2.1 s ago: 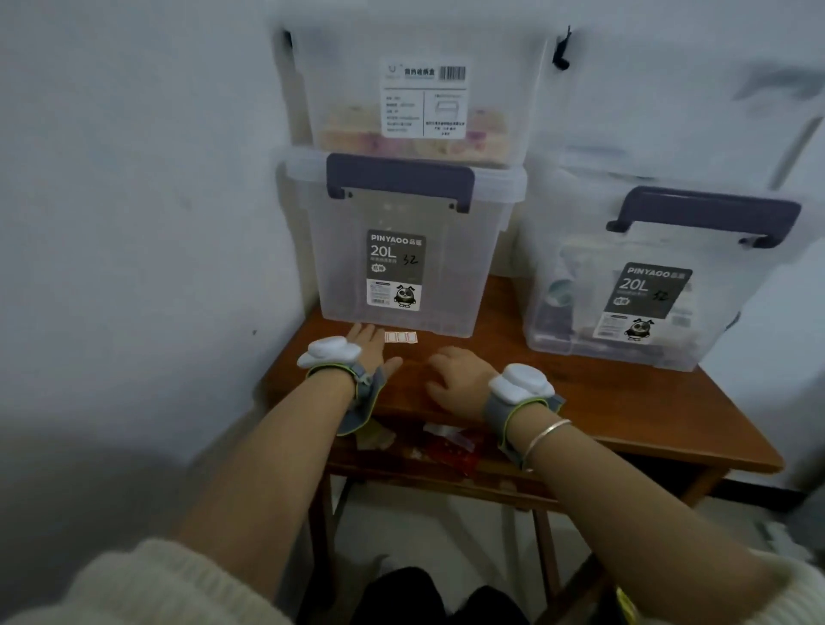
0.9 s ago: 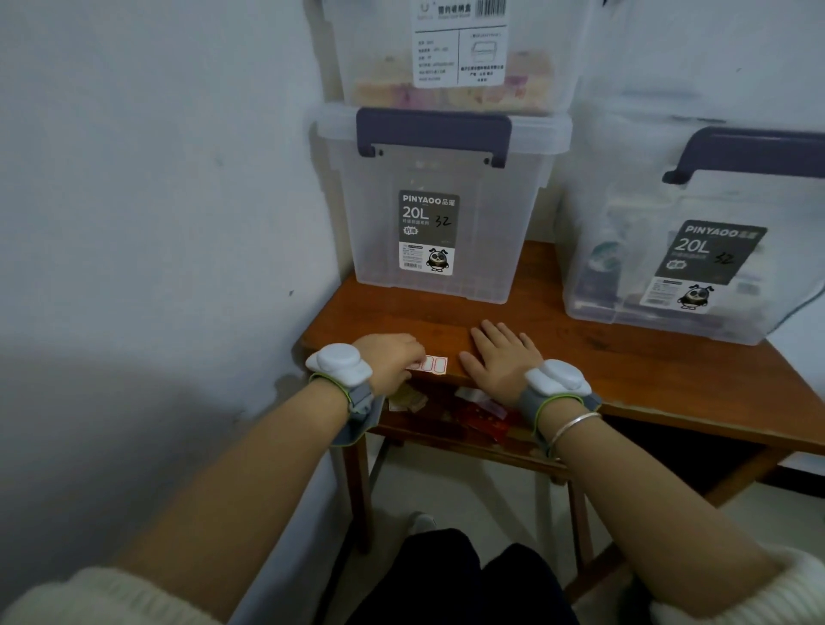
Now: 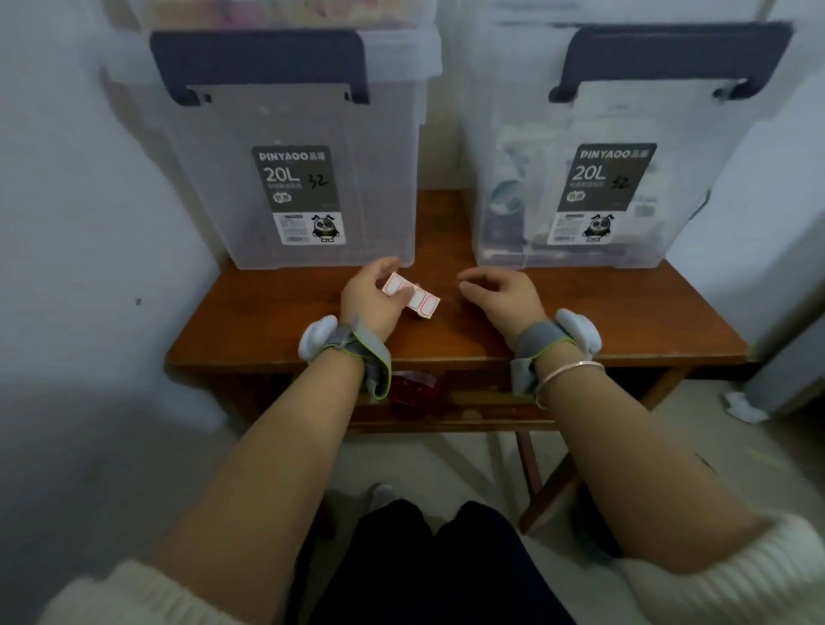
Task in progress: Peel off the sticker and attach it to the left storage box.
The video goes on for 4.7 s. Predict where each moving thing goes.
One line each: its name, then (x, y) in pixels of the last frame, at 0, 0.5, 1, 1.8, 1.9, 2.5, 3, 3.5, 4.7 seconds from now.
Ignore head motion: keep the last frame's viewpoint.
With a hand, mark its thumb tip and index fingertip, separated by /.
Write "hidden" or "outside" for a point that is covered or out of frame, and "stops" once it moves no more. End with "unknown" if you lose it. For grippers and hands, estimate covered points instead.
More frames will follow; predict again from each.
sticker strip with yellow backing: (411, 295) (419, 301) (425, 304) (427, 303) (426, 304) (427, 303) (427, 304) (427, 305) (416, 301)
left hand: (405, 289)/(400, 263) (416, 290)/(411, 278) (423, 295)/(423, 280) (421, 296)/(423, 283) (421, 296)/(422, 284) (421, 294)/(422, 284) (420, 294)/(421, 284) (421, 293)/(423, 285) (402, 291)/(402, 282)
right hand: (457, 284)/(452, 276) (435, 309)/(432, 293) (444, 303)/(431, 292) (448, 304)/(439, 298) (448, 304)/(439, 300) (455, 305)/(453, 305) (450, 306)/(446, 301) (453, 307)/(441, 305) (451, 299)/(448, 298)

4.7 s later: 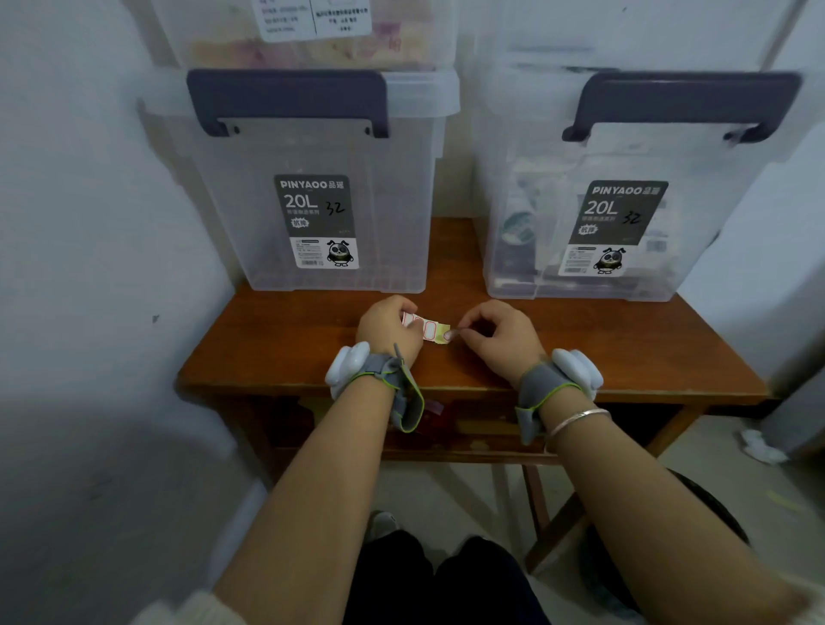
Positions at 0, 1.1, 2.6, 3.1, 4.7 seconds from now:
small red-bordered white sticker: (452, 334) (306, 177) (294, 147) stops
left hand: (412, 319)/(413, 309) (250, 132)/(219, 39) (280, 153)/(240, 94) (278, 158)/(242, 97) (389, 312)/(374, 304)
right hand: (461, 328)/(458, 327) (319, 173)/(318, 174) (303, 134)/(306, 142) (317, 140)/(325, 150) (439, 305)/(444, 303)

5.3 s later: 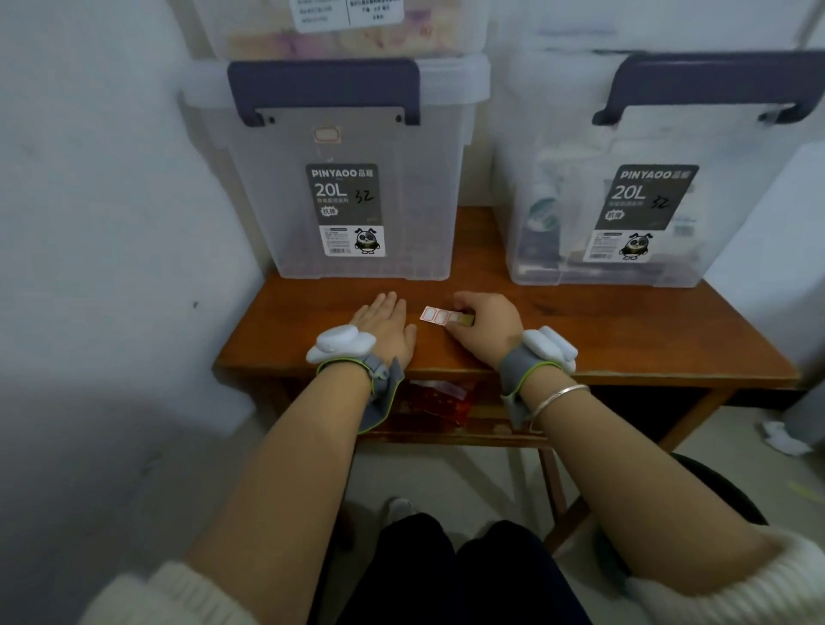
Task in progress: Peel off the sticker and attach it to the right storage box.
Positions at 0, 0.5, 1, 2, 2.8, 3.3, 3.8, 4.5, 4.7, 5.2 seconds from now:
sticker strip with yellow backing: (446, 317) (442, 319) (441, 349) hidden (470, 323) stops
left hand: (408, 321)/(398, 292) (408, 322)/(397, 295) (407, 324)/(397, 296) (466, 288)/(470, 296) (461, 303)/(467, 295) (459, 305)/(467, 303) stops
right hand: (449, 315)/(454, 307) (435, 331)/(445, 295) (446, 378)/(438, 334) (495, 299)/(483, 288) (479, 318)/(472, 301) (481, 318)/(470, 303) (482, 321)/(468, 313) (483, 318)/(468, 305) (486, 317)/(470, 312) (490, 322)/(477, 321)

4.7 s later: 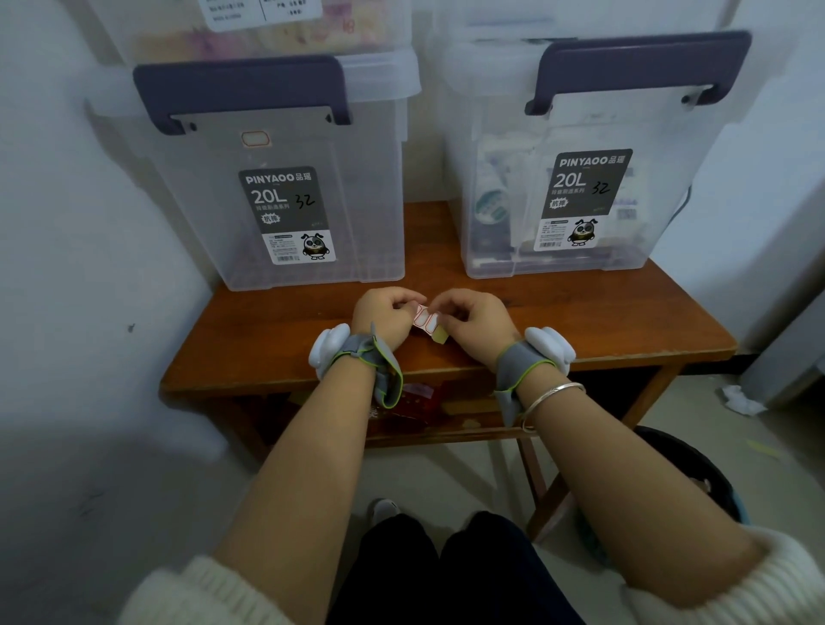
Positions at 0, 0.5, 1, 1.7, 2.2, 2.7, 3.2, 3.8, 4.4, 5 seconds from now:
small red-bordered white sticker: hidden hidden hidden hidden (436, 312) (444, 297) (525, 243) (604, 125) (590, 124) (592, 122)
left hand: (410, 302)/(423, 300) (409, 302)/(423, 300) (409, 302)/(422, 300) (409, 300)/(419, 296) (405, 299)/(408, 293) (398, 299)/(399, 296) (441, 256)/(433, 252) (578, 104)/(562, 51) (572, 115)/(552, 62) (568, 130)/(550, 70)
right hand: (441, 314)/(426, 310) (446, 319)/(433, 318) (442, 321)/(437, 319) (437, 314)/(433, 314) (444, 312)/(438, 313) (455, 298)/(451, 295) (527, 247)/(530, 244) (611, 120)/(610, 122) (603, 112)/(598, 112) (606, 113)/(600, 111)

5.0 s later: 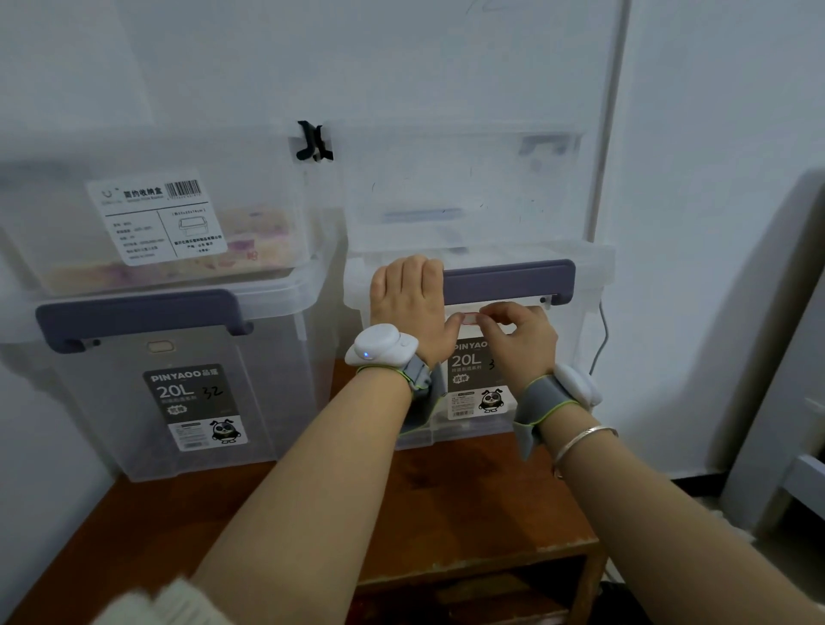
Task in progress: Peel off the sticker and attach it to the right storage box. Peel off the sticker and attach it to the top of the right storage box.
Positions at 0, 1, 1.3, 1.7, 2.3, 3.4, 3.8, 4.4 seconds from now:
sticker strip with yellow backing: hidden hidden hidden hidden hidden (328, 509) (333, 510) (351, 499)
left hand: (451, 324)/(425, 282) (452, 326)/(426, 286) (453, 325)/(428, 285) (451, 326)/(428, 287) (438, 317)/(431, 266) (277, 515)/(266, 480) (278, 515)/(267, 481) (325, 486)/(330, 494)
right hand: (480, 311)/(476, 307) (477, 309)/(476, 310) (475, 304)/(476, 313) (479, 305)/(493, 317) (489, 321)/(487, 337) (321, 521)/(343, 474) (342, 514)/(335, 484) (352, 493)/(352, 471)

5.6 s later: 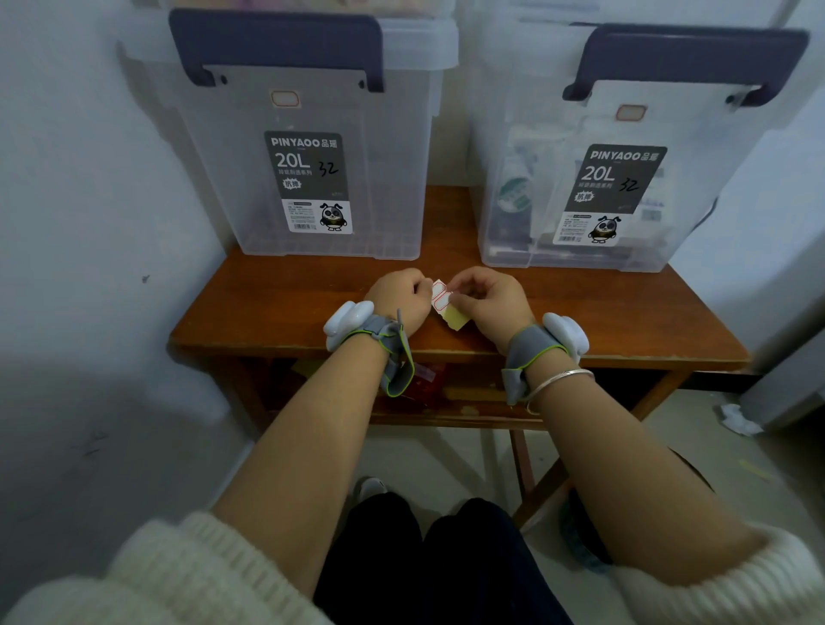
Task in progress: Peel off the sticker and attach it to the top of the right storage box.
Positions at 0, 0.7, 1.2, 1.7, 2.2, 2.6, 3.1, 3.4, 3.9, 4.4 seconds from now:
left hand: (425, 276)/(419, 297) (430, 280)/(418, 302) (431, 280)/(421, 303) (430, 280)/(418, 302) (432, 287)/(426, 309) (429, 282)/(430, 303) (426, 278)/(428, 300) (433, 283)/(433, 298) stops
right hand: (448, 295)/(443, 290) (451, 296)/(442, 290) (452, 294)/(440, 287) (459, 292)/(447, 293) (460, 291)/(459, 290) (443, 284)/(448, 299) (447, 282)/(452, 295) (439, 280)/(449, 294) (444, 284)/(455, 295) (447, 290)/(455, 296)

